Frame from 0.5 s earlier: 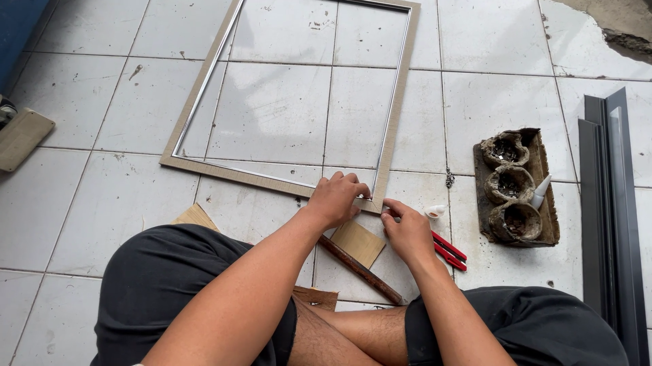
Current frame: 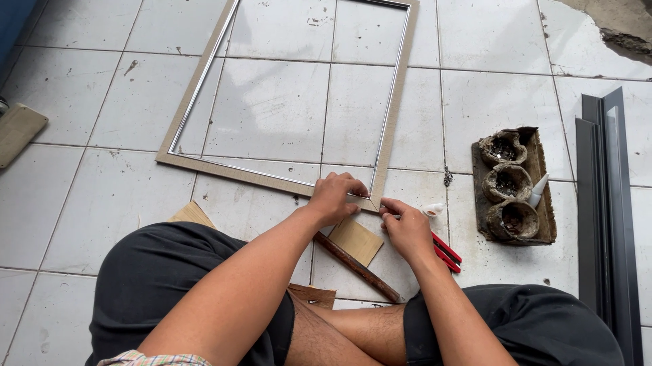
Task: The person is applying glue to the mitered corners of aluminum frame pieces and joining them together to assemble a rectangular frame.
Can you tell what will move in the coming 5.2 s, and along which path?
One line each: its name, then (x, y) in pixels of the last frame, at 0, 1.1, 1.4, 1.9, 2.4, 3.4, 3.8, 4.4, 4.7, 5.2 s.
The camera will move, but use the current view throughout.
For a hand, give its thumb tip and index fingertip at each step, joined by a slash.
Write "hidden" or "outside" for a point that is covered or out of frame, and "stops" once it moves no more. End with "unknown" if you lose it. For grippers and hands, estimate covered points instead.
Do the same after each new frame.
small white glue bottle: (433, 209) (433, 209) (433, 209) (433, 209) (421, 215) (396, 227) stops
left hand: (357, 209)/(365, 196) (365, 212)/(365, 196) (365, 211)/(365, 193) (365, 208)/(382, 197) (366, 207)/(380, 200) stops
right hand: (387, 220)/(383, 203) (383, 220)/(384, 202) (382, 220)/(384, 202) (380, 225)/(380, 214) (429, 202)/(432, 223) (391, 234)/(395, 240) (386, 233)/(392, 236) stops

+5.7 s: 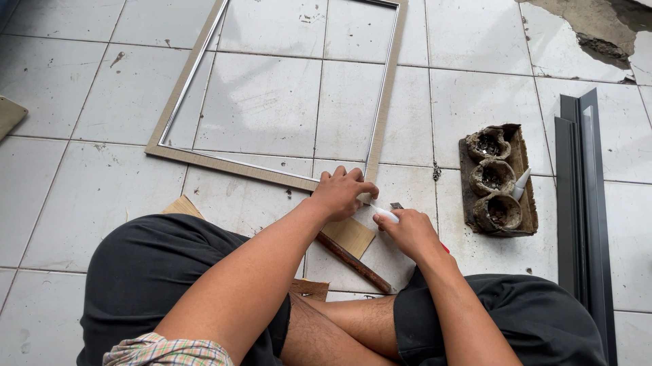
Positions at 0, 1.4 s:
small white glue bottle: (386, 215) (422, 194)
right hand: (378, 219)/(383, 231) (383, 222)/(372, 206)

